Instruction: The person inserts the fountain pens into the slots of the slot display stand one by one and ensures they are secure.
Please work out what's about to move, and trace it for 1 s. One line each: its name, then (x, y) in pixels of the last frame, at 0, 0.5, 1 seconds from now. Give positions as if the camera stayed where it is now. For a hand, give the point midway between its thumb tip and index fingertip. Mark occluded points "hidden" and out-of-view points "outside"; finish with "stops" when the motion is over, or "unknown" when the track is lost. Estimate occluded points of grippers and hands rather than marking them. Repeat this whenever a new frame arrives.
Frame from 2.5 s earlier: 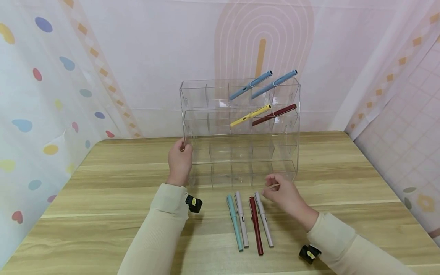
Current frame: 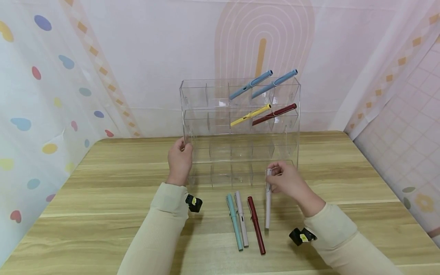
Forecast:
light gray fountain pen: (268, 199) (267, 172) (264, 148)
right hand: (255, 173) (265, 151) (272, 134)

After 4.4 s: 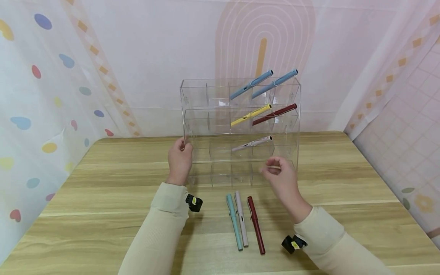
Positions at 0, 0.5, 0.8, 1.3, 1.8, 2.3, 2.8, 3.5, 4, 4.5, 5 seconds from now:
dark red fountain pen: (256, 225) (256, 225) (256, 225) (256, 225) (257, 225) (259, 223) (262, 208) (278, 168) (292, 144) (294, 134) (282, 139)
right hand: (253, 165) (242, 190) (238, 197) (237, 202) (238, 205) (240, 199) (248, 182) (277, 148) (298, 131) (300, 128) (289, 132)

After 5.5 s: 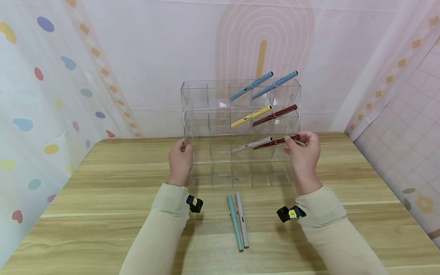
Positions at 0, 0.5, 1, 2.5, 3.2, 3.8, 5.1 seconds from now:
light gray fountain pen: (242, 220) (242, 220) (242, 220) (242, 220) (242, 220) (244, 219) (247, 202)
right hand: (280, 136) (277, 138) (277, 139) (234, 190) (226, 198) (226, 199) (237, 176)

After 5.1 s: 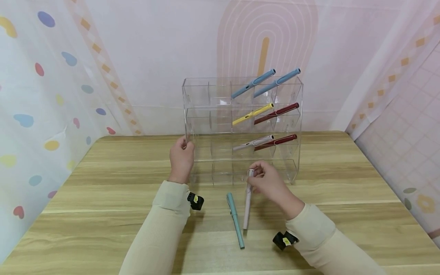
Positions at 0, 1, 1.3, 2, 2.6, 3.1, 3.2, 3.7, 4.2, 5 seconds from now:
light gray fountain pen: (248, 200) (259, 163) (261, 161) (256, 162) (253, 167) stops
right hand: (238, 174) (264, 152) (266, 151) (258, 156) (252, 161) (254, 164) (254, 164) (254, 165) (263, 163) (232, 181)

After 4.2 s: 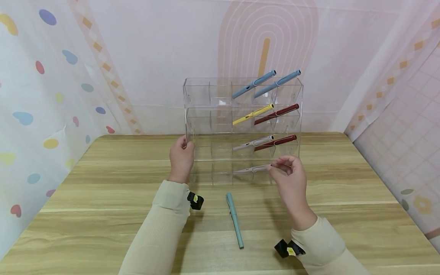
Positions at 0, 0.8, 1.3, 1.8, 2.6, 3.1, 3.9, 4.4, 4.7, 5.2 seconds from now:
mint green fountain pen: (235, 221) (235, 221) (235, 221) (235, 220) (238, 220) (241, 215) (263, 189) (285, 173) (293, 163) (293, 156)
right hand: (262, 164) (231, 182) (219, 194) (216, 199) (217, 200) (222, 189) (259, 164) (285, 153) (297, 148) (297, 149)

